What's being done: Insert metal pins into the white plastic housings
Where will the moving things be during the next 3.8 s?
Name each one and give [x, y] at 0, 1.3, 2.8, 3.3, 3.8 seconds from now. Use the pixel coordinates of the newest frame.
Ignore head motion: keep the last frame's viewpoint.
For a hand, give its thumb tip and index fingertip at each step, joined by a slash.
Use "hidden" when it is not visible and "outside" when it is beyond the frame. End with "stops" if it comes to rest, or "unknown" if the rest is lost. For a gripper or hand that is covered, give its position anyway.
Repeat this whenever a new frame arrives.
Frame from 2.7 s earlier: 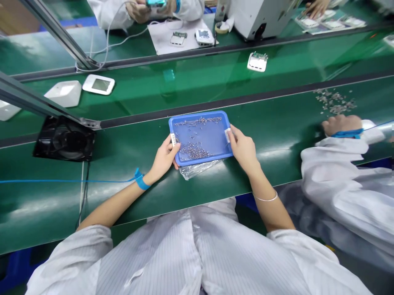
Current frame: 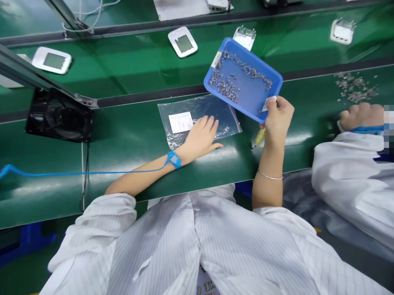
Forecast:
blue tray of metal pins: [243, 79] [260, 79] [252, 83] [265, 79] [292, 55]
clear plastic bag with label: [198, 120] [125, 72] [126, 85] hidden [206, 152]
yellow-handled tool: [259, 137] [265, 142] [263, 143] [269, 143] [283, 139]
left hand: [222, 145]/[218, 120] [44, 90]/[52, 86] [38, 41]/[45, 62] [134, 102]/[131, 111] [210, 170]/[223, 161]
right hand: [271, 99]/[265, 105] [286, 103]/[279, 105] [283, 105]/[278, 100] [294, 103]/[286, 101] [330, 86]/[319, 82]

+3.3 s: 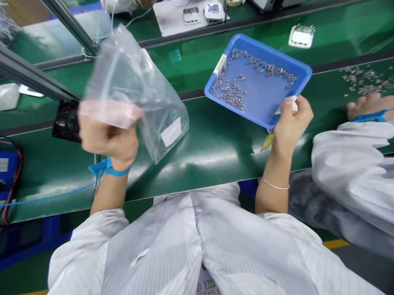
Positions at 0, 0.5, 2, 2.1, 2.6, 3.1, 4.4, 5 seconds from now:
blue tray of metal pins: [258, 81] [280, 58] [187, 120] [185, 120] [184, 122] [182, 123] [178, 115] [176, 112]
clear plastic bag with label: [139, 94] [204, 150] [150, 120] [171, 137] stops
yellow-handled tool: [267, 142] [280, 137] hidden hidden hidden hidden hidden hidden
left hand: [133, 107]/[133, 115] [210, 169]/[222, 161] [175, 145]/[156, 110] [171, 143]/[152, 110] [172, 149]/[154, 116] [172, 147]/[156, 117] [164, 138]/[153, 111] unknown
right hand: [288, 101]/[281, 100] [320, 83]/[310, 80] [215, 121]/[223, 114] [212, 122]/[219, 113] [209, 121]/[216, 110] [208, 119]/[217, 109] [202, 114]/[210, 105] [189, 113]/[190, 114]

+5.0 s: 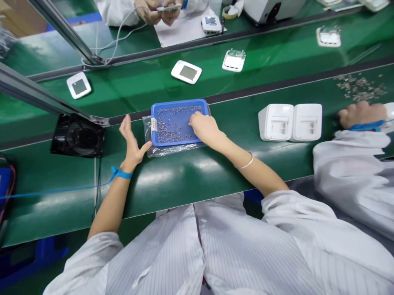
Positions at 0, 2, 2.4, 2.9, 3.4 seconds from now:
white plastic housing: [276, 122] hidden [212, 169] stops

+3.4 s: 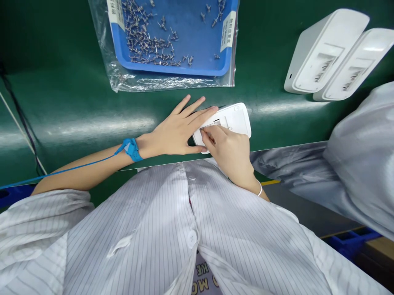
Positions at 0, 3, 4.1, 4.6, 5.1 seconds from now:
white plastic housing: [325, 51] [325, 51] [325, 51] [325, 51] [238, 120]
right hand: [206, 131]/[206, 136] [170, 26]/[169, 32] [205, 117]/[203, 108] [214, 112]/[214, 112] [230, 126]/[231, 123]

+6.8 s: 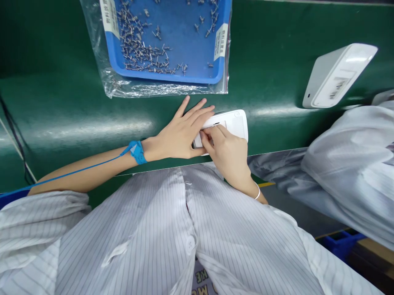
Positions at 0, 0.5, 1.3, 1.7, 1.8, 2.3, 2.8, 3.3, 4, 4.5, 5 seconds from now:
yellow-handled tool: hidden [230, 132] hidden hidden hidden [249, 56] [238, 63] [249, 75] [255, 120] hidden hidden
white plastic housing: [223, 129] [219, 134] [209, 138] [221, 146] [235, 144] hidden hidden hidden hidden hidden hidden
white plastic housing: [337, 76] [337, 76] [337, 76] [337, 76] [337, 76] [337, 76] [337, 76] [337, 76] [337, 76] [337, 76] [253, 120]
left hand: [210, 149]/[221, 115] [209, 132]/[217, 117] [209, 146]/[221, 120] [215, 143]/[230, 100] [233, 150]/[249, 104] unknown
right hand: [203, 131]/[205, 135] [240, 121]/[218, 137] unknown

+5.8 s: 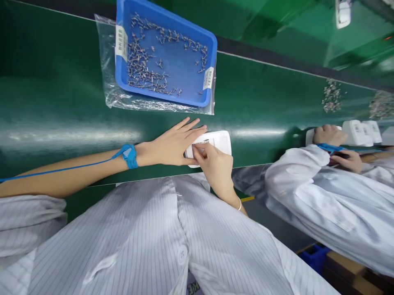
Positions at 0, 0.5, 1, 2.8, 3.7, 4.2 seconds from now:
white plastic housing: [211, 146] [210, 147] [206, 154] [216, 154] outside outside
left hand: [199, 163]/[208, 131] [200, 163]/[207, 131] [197, 148]/[209, 135] [221, 173]/[231, 135] outside [202, 118]/[196, 119]
right hand: [195, 147]/[197, 148] [197, 148]/[198, 147] [256, 152]/[204, 153] [212, 92]/[214, 100] [193, 82]/[193, 80] [193, 119]/[196, 114]

